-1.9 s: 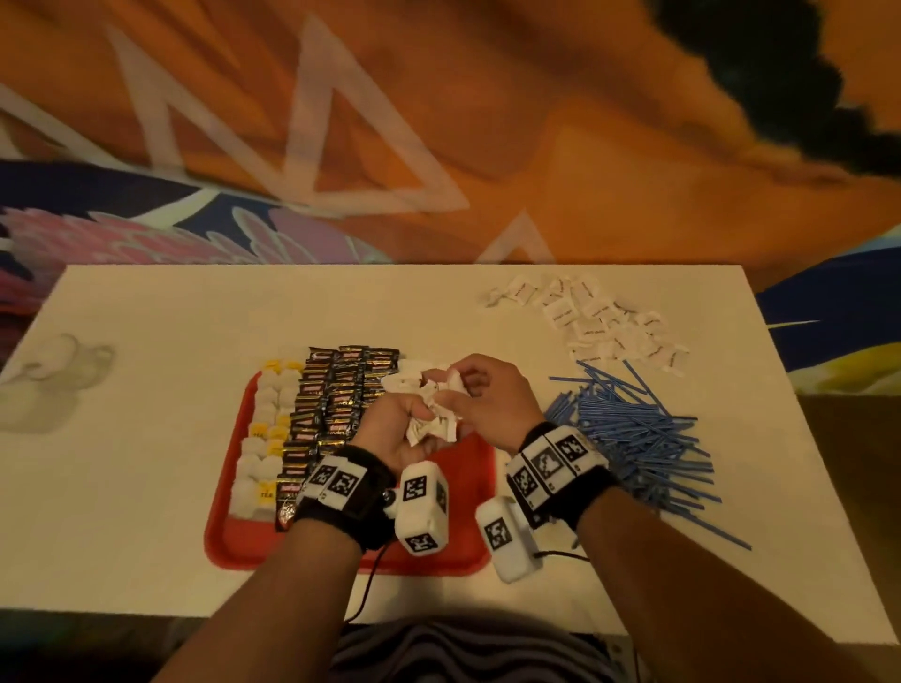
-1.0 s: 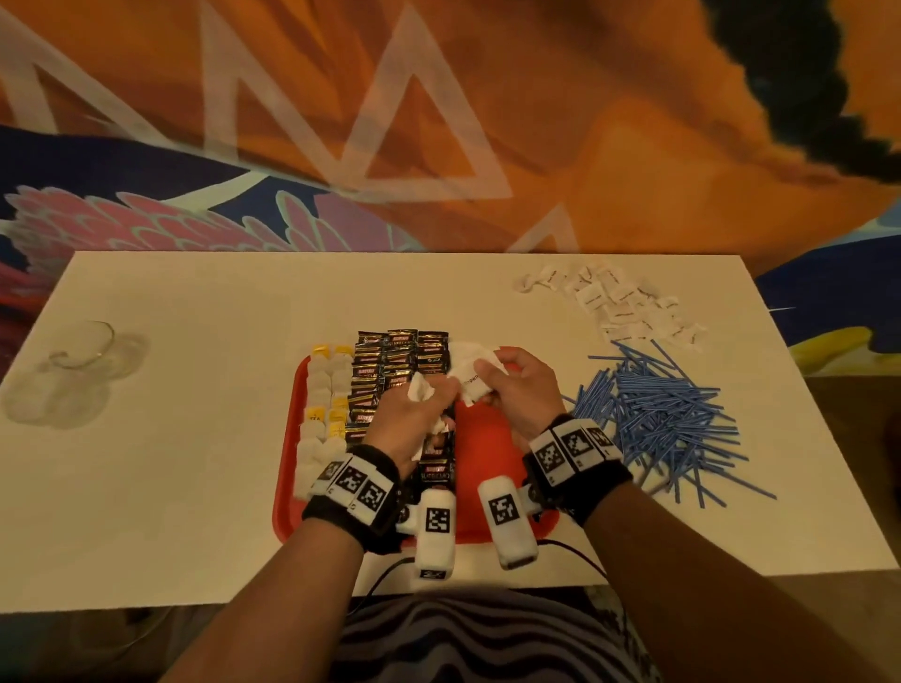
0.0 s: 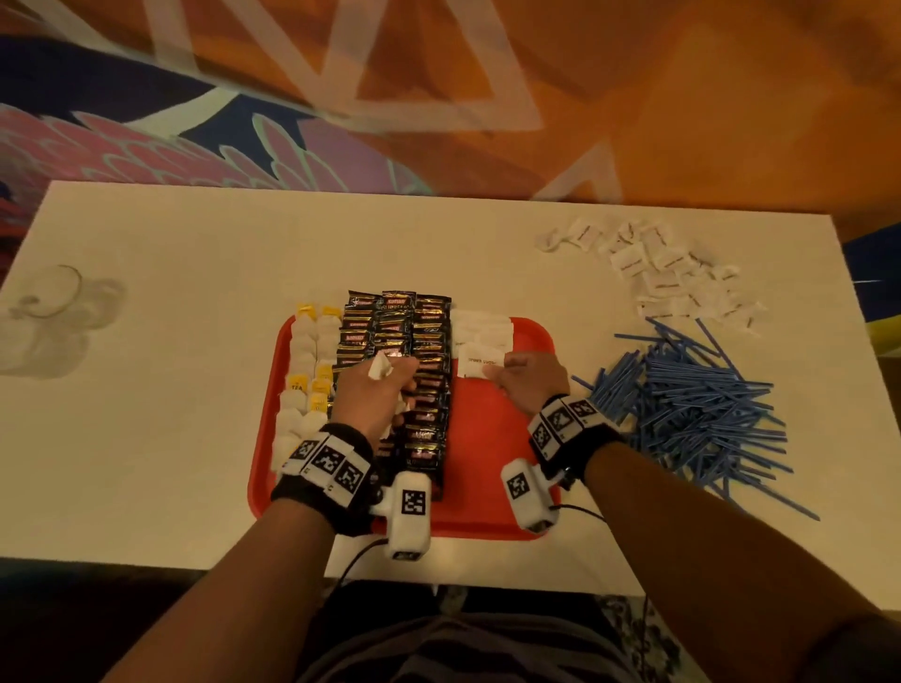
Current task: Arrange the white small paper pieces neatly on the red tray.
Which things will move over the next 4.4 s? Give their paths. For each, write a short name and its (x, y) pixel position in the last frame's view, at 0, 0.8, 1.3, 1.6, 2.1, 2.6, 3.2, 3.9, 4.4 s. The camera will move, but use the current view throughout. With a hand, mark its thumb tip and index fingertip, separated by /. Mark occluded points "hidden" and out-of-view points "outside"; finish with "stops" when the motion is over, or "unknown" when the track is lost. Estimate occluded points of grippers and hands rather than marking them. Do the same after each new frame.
bunch of white paper packets: (380, 370) (341, 391) (360, 399) (408, 393) (442, 395) (453, 393) (413, 405) hidden hidden
small white paper packet: hidden hidden hidden hidden (481, 350) (493, 353) (502, 377) (493, 358) (490, 357)
left hand: (412, 358)/(413, 366) (371, 380)/(373, 385) (358, 358)/(372, 383) (399, 326)/(424, 377) (469, 336)/(478, 348) (474, 345)/(474, 341) (422, 352)/(431, 365) (378, 372)/(388, 387) (379, 380)/(383, 391)
right hand: (483, 362)/(495, 364) (472, 356)/(491, 358) (481, 352)/(491, 356) (462, 351)/(467, 353) (489, 336)/(499, 340) (509, 325)/(500, 341) (506, 380)/(511, 379) (498, 357)/(516, 346) (492, 364)/(483, 348)

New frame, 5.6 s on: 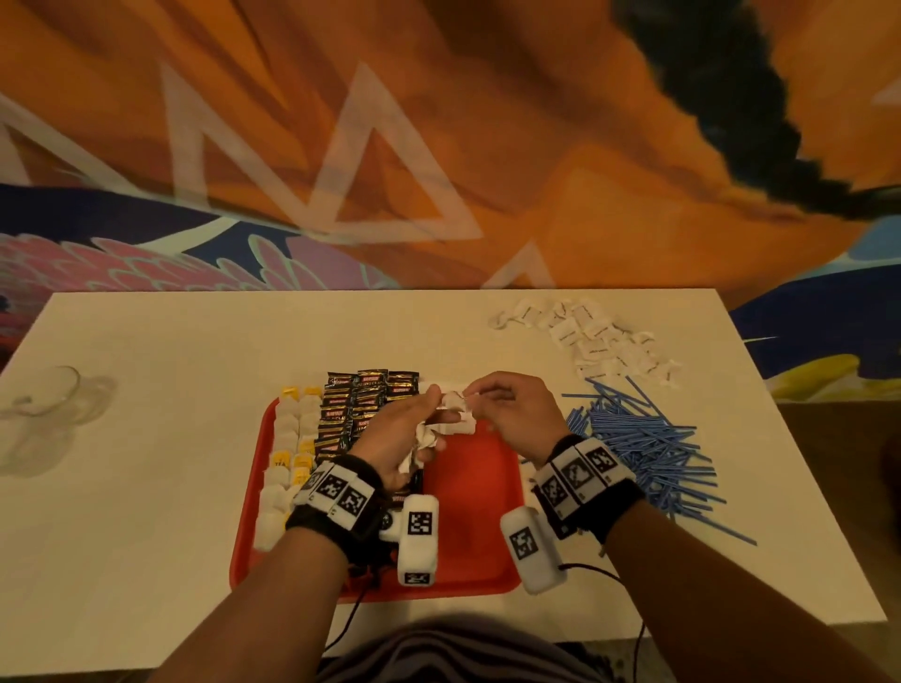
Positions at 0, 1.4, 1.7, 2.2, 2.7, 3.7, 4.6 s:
small white paper packet: (452, 406) (440, 426) (452, 436) (438, 422) (432, 422) hidden hidden
small white paper packet: hidden hidden hidden hidden hidden (430, 431) (452, 419)
left hand: (440, 383)/(456, 402) (420, 406)/(424, 413) (382, 439)/(384, 445) (340, 459)/(342, 466) (338, 456)/(341, 462) (418, 384)/(445, 419) (434, 410)/(443, 416)
right hand: (467, 401)/(464, 398) (447, 434)/(454, 433) (459, 443)/(468, 438) (446, 428)/(454, 422) (442, 426)/(440, 423) (438, 425)/(435, 424) (456, 406)/(462, 420)

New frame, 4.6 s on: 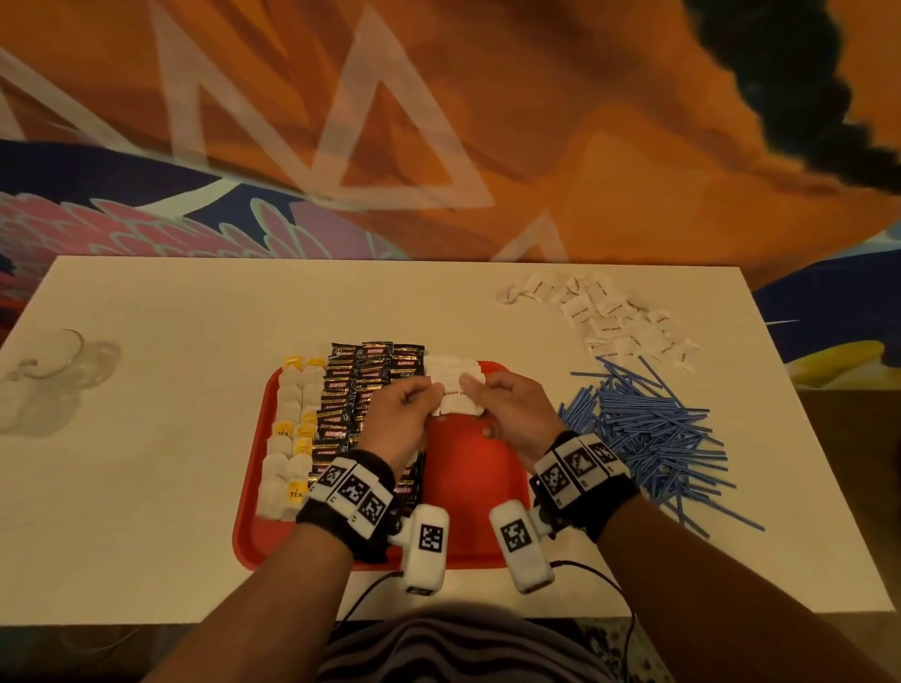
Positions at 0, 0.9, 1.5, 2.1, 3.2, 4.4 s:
left hand: (438, 385)/(446, 391) (411, 398)/(421, 411) (382, 412)/(390, 425) (373, 406)/(387, 422) (429, 362)/(447, 381) (438, 394)/(433, 380)
right hand: (461, 381)/(466, 396) (474, 411)/(479, 407) (479, 402)/(487, 403) (462, 405)/(465, 399) (450, 393)/(453, 378) (451, 404)/(455, 394)

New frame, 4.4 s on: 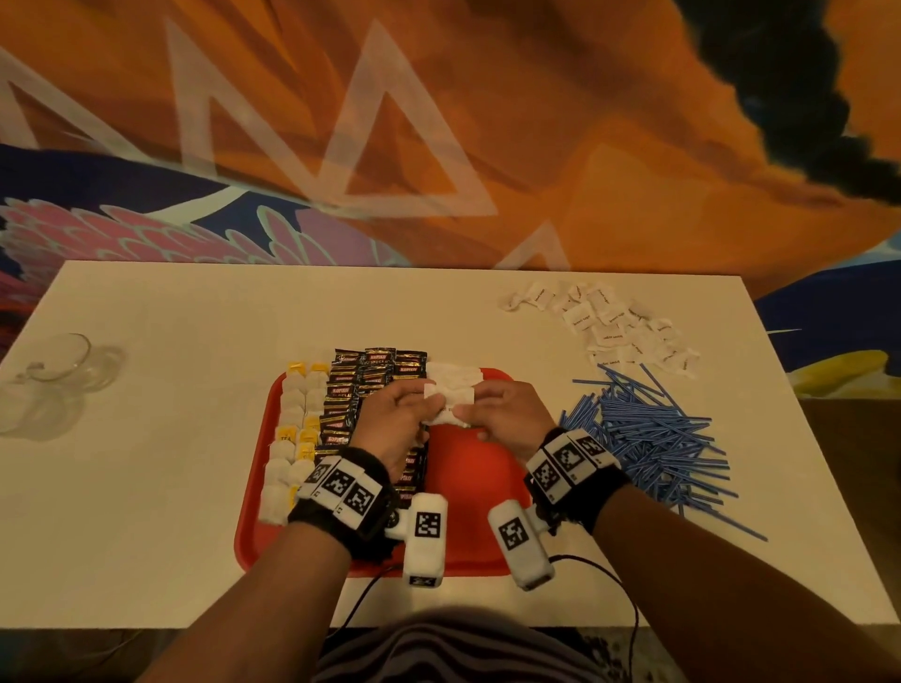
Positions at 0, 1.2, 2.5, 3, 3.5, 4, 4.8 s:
small white paper packet: hidden hidden (409, 425) (446, 394) (459, 395) (449, 393) (461, 428)
left hand: (440, 401)/(435, 387) (362, 414)/(368, 419) (402, 426)/(415, 377) (439, 398)/(443, 376) (444, 383)/(429, 377) (433, 387)/(443, 375) (412, 418)/(416, 392)
right hand: (453, 411)/(457, 401) (460, 420)/(465, 417) (412, 413)/(420, 414) (449, 407)/(450, 387) (466, 373)/(466, 375) (453, 396)/(449, 377) (472, 428)/(479, 421)

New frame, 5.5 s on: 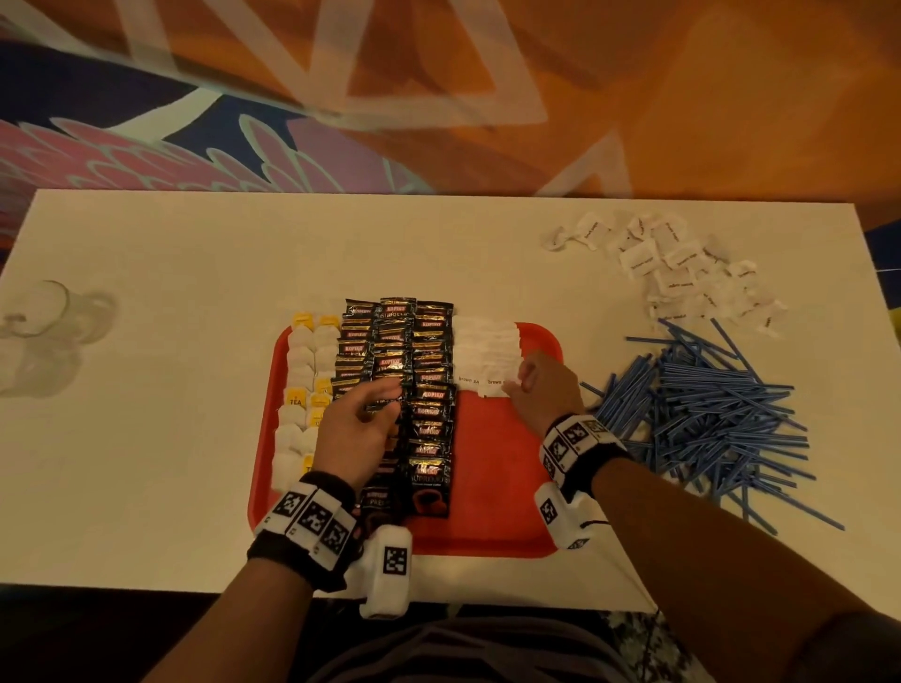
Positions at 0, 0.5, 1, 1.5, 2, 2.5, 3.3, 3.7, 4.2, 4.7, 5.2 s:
handful of white paper packets: (591, 231) (591, 231) (591, 231) (626, 236) (614, 256) (590, 268) (514, 388) (451, 408) (421, 415) (463, 413) (448, 393)
small white paper packet: hidden hidden hidden hidden hidden hidden hidden (520, 353) (512, 376) (509, 382) (505, 382)
left hand: (393, 403)/(399, 378) (394, 407)/(402, 386) (602, 347)/(583, 329) (644, 251)/(626, 213) (618, 276)/(612, 260) (601, 277)/(591, 269) (531, 349)/(552, 369) (467, 358)/(473, 368) (443, 396)/(453, 372) (510, 409)/(506, 407) (497, 389)/(488, 366)
right hand: (508, 383)/(521, 380) (508, 398)/(505, 386) (620, 434)/(617, 425) (686, 411)/(687, 400) (672, 412)/(673, 399) (662, 391)/(663, 381) (530, 396)/(529, 361) (502, 374)/(503, 368) (511, 404)/(499, 380) (526, 362)/(525, 347) (509, 375)/(508, 367)

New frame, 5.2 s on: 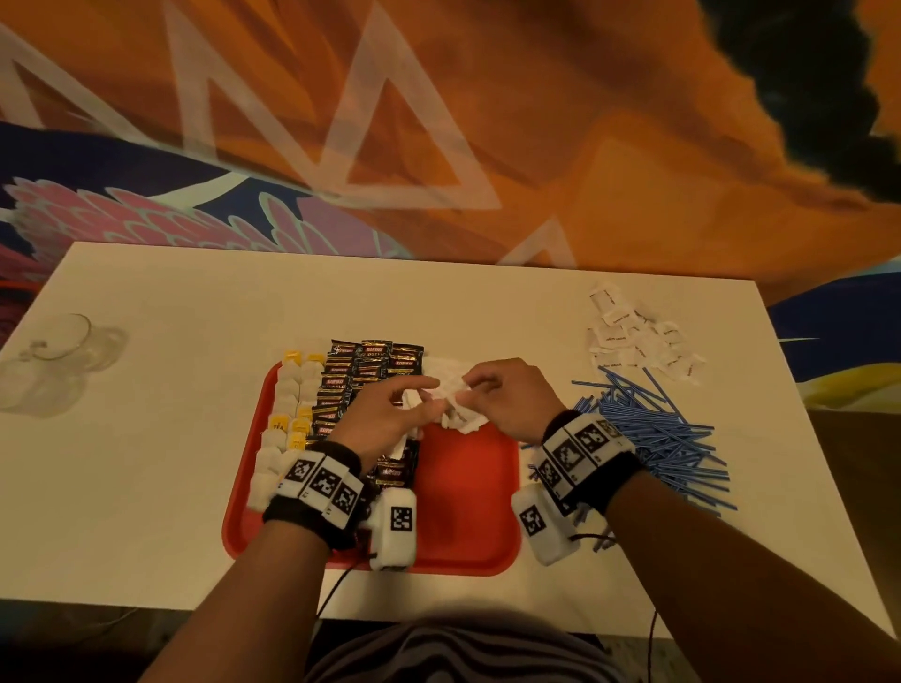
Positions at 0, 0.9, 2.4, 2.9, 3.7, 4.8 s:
handful of white paper packets: (408, 408) (353, 455) (424, 429) (417, 437) (415, 442) (388, 478)
small white paper packet: (455, 400) (455, 431) hidden hidden hidden (433, 418)
small white paper packet: hidden hidden hidden (448, 411) (453, 409) (464, 427)
left hand: (446, 403)/(442, 388) (376, 430)/(380, 443) (420, 375)/(442, 406) (439, 396)/(439, 404) (439, 398)/(441, 399) (407, 433)/(409, 439)
right hand: (458, 394)/(458, 388) (459, 429)/(468, 429) (445, 388)/(447, 393) (455, 394)/(462, 394) (460, 412)/(471, 401) (463, 434)/(467, 426)

